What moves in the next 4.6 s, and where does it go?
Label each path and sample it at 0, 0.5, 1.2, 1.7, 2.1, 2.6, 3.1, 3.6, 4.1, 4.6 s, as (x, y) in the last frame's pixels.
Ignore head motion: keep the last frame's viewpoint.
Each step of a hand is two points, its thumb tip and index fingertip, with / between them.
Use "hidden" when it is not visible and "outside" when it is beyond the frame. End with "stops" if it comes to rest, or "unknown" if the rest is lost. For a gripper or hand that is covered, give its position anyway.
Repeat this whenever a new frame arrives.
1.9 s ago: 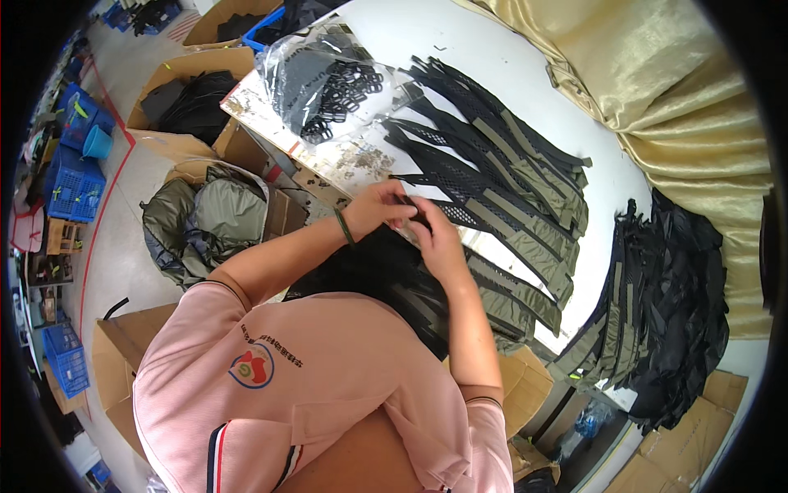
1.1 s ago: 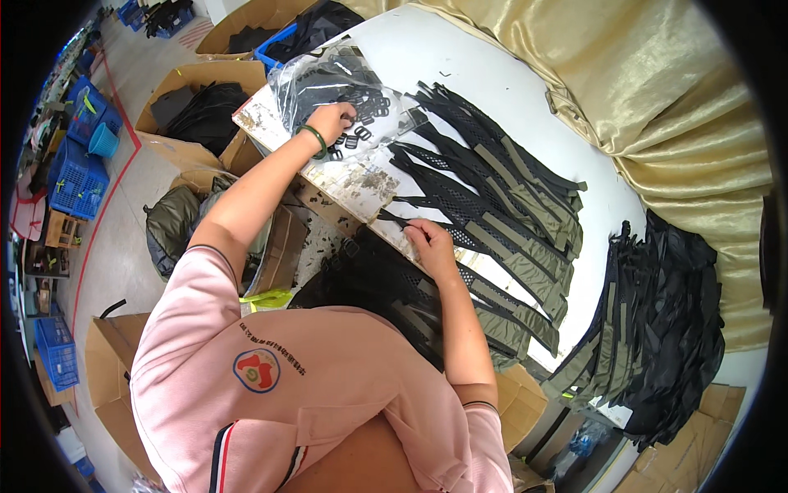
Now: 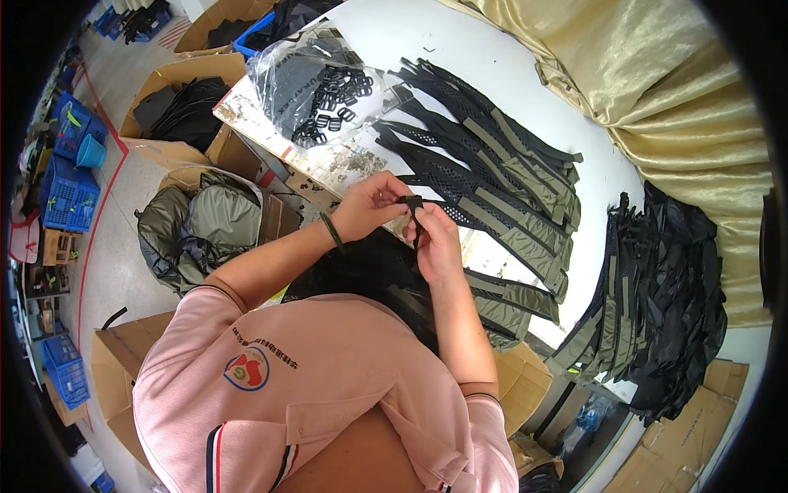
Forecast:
olive and black mesh shoulder strap: (490, 286) (491, 284) (492, 278) (491, 275) (488, 270) (488, 273) (487, 301) (449, 268) stops
olive and black mesh shoulder strap: (483, 214) (483, 214) (483, 214) (483, 214) (483, 214) (483, 214) (483, 214) (482, 218) (488, 254) (464, 268)
black plastic buckle: (406, 201) (415, 205) (412, 218) (404, 220) (411, 218) (420, 224) hidden hidden hidden hidden
left hand: (401, 212)/(405, 198) (402, 213)/(408, 207) (406, 208)/(405, 215) (405, 201)/(406, 208) (410, 206)/(406, 206) (415, 236)/(418, 225) (410, 259)/(415, 244) (405, 225)/(413, 221) (415, 209)/(422, 228) (394, 188)/(391, 188)
right hand: (421, 211)/(414, 211) (420, 214)/(415, 215) (417, 230)/(420, 203) (419, 228)/(414, 220) (411, 234)/(420, 221) (419, 230)/(437, 224) (428, 224)/(423, 225) (504, 228)/(509, 220) (519, 274)/(520, 269) (506, 286)/(513, 274)

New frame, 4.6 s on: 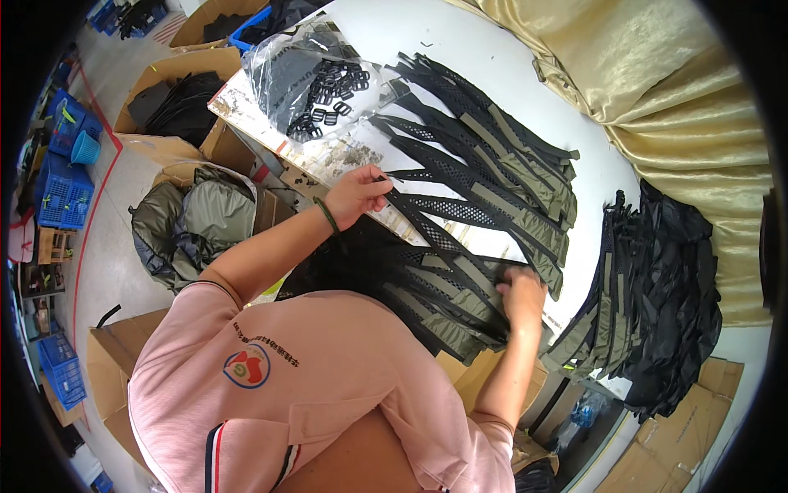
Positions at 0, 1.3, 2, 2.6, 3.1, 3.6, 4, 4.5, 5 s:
olive and black mesh shoulder strap: (461, 264) (480, 290) (488, 293) (491, 295) (489, 291) (490, 291) (489, 284) (488, 283) (494, 298)
black plastic buckle: hidden (382, 140) (405, 204) (405, 218) (405, 221) (410, 218) (413, 219) (427, 221) hidden
left hand: (390, 183)/(387, 183) (382, 149)/(381, 143) (396, 200)/(410, 196) (403, 209)/(419, 207) (401, 213)/(417, 215) (409, 214)/(420, 209) (414, 206)/(412, 209) (417, 226)/(416, 219) (411, 238)/(413, 230)
right hand: (503, 282)/(509, 270) (412, 207)/(409, 205) (422, 218)/(415, 217) (411, 233)/(410, 227) (415, 231)/(416, 226) (414, 228)/(416, 212) (419, 231)/(423, 222) (421, 228)/(439, 224) (428, 222)/(425, 221)

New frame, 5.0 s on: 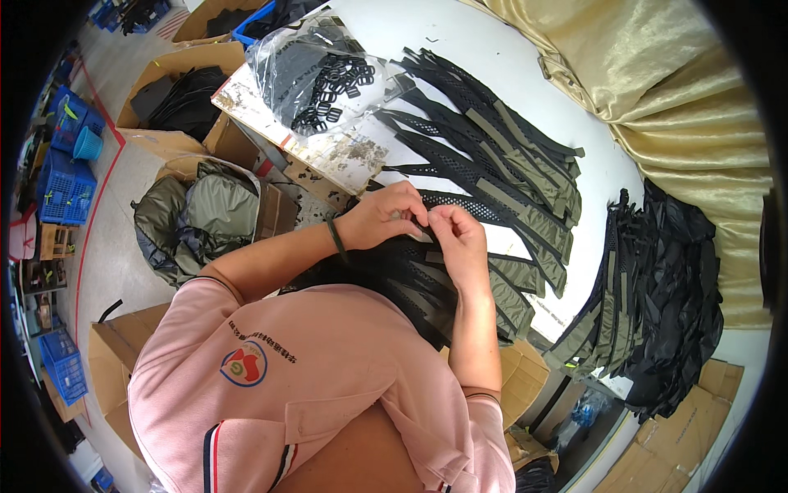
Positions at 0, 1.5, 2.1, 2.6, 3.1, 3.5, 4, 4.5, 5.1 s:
olive and black mesh shoulder strap: (499, 293) (430, 291) hidden hidden hidden hidden hidden hidden hidden
olive and black mesh shoulder strap: (497, 194) (484, 269) (486, 265) (490, 264) stops
black plastic buckle: hidden hidden (381, 141) (411, 191) (417, 193) (419, 193) (421, 197) (420, 201) (419, 208)
left hand: (417, 232)/(418, 224) (403, 175)/(396, 177) (376, 146)/(381, 142) (402, 199)/(410, 188) (404, 202)/(414, 188) (405, 200)/(416, 189) (409, 208)/(420, 196) (406, 202)/(413, 199) (421, 195)/(417, 196)
right hand: (434, 217)/(430, 216) (412, 205)/(414, 194) (413, 196)/(406, 199) (423, 201)/(416, 202) (423, 201)/(416, 200) (426, 201)/(419, 200) (423, 206)/(419, 204) (425, 207)/(427, 196) (420, 218)/(430, 209)

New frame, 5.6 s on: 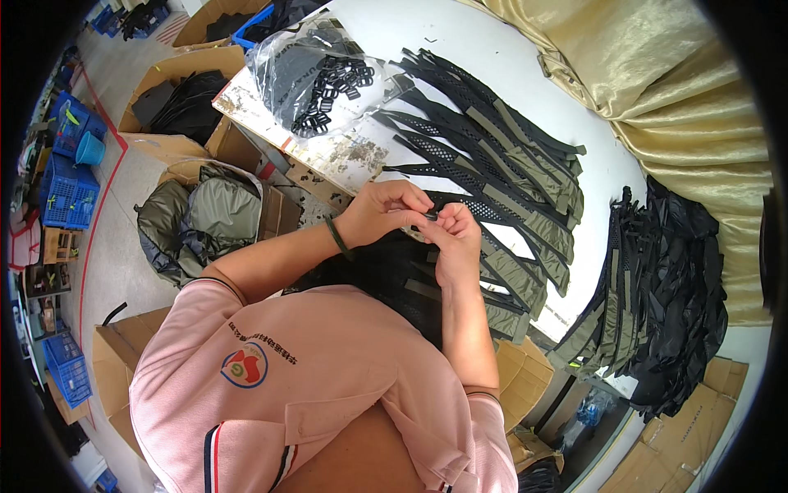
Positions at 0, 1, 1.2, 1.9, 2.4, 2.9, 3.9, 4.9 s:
olive and black mesh shoulder strap: (492, 255) (458, 261) (458, 261) hidden hidden hidden hidden hidden
olive and black mesh shoulder strap: (499, 198) (501, 198) (490, 203) (475, 270) (481, 269) (487, 268) (501, 279) (498, 278)
black plastic buckle: hidden hidden hidden hidden hidden hidden (397, 149) (415, 212)
left hand: (418, 224)/(419, 214) (386, 212)/(386, 201) (429, 182)/(436, 192) (406, 175)/(403, 177) (365, 117)/(364, 88) (350, 110)/(347, 102) (389, 153)/(401, 144) (414, 203)/(420, 203)
right hand: (425, 221)/(442, 216) (513, 219)/(515, 209) (513, 223)/(512, 217) (418, 198)/(416, 192) (417, 205)/(416, 197) (424, 202)/(421, 194) (426, 205)/(423, 199) (426, 221)/(423, 219)

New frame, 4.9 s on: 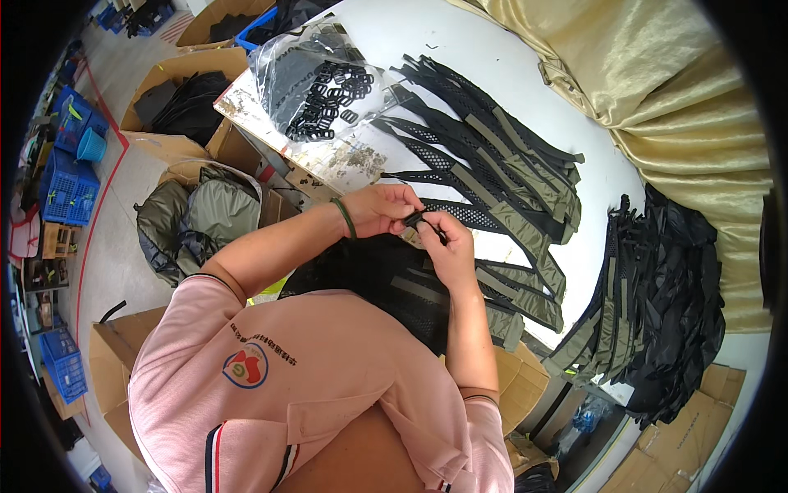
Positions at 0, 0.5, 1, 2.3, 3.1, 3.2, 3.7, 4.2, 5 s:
olive and black mesh shoulder strap: (494, 286) (494, 284) (496, 272) (446, 281) (446, 281) (446, 281) hidden hidden hidden
olive and black mesh shoulder strap: (480, 187) (480, 187) (480, 187) (481, 193) (472, 260) (465, 255) (470, 276) (491, 298) (496, 322)
black plastic buckle: hidden hidden hidden hidden hidden hidden (350, 116) (383, 144) (405, 215)
left hand: (412, 210)/(418, 210) (420, 209)/(423, 207) (427, 208)/(418, 209) (417, 167)/(421, 179) (415, 156)/(411, 158) (410, 170)/(405, 170) (349, 117)/(354, 108) (378, 144)/(382, 148) (400, 213)/(411, 206)
right hand: (423, 228)/(421, 226) (425, 229)/(422, 224) (424, 231)/(437, 220) (504, 231)/(504, 219) (510, 315)/(503, 302) (500, 280)/(498, 261) (399, 199)/(397, 190) (411, 198)/(411, 190) (423, 222)/(414, 224)

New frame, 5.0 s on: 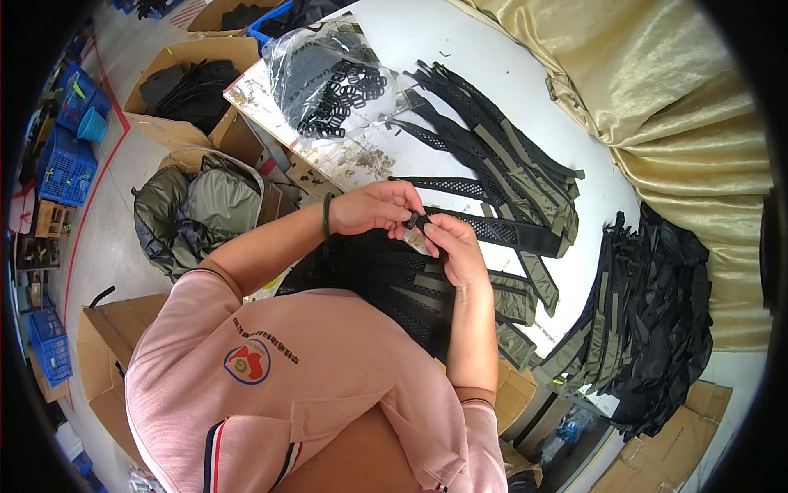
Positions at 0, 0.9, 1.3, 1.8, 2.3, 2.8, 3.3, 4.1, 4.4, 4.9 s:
olive and black mesh shoulder strap: (496, 328) (497, 330) (496, 332) (488, 319) (491, 319) (487, 317) (483, 315) (438, 304) (425, 305) (425, 305)
black plastic buckle: (412, 219) (416, 222) (416, 225) (424, 220) (424, 227) (425, 230) (426, 233) (393, 225) hidden hidden
left hand: (408, 217)/(418, 211) (412, 218)/(424, 212) (412, 220)/(423, 215) (420, 208)/(421, 211) (424, 217)/(422, 217) (423, 220)/(424, 219) (424, 249)/(430, 233) (392, 234)/(398, 225) (366, 212)/(370, 209) (396, 213)/(404, 198)
right hand: (429, 227)/(420, 228) (425, 231)/(418, 233) (423, 233)/(422, 231) (438, 225)/(436, 219) (422, 239)/(439, 231) (423, 240)/(441, 238) (429, 235)/(448, 241) (463, 223)/(461, 216) (473, 235)/(472, 220) (495, 254)/(493, 238)

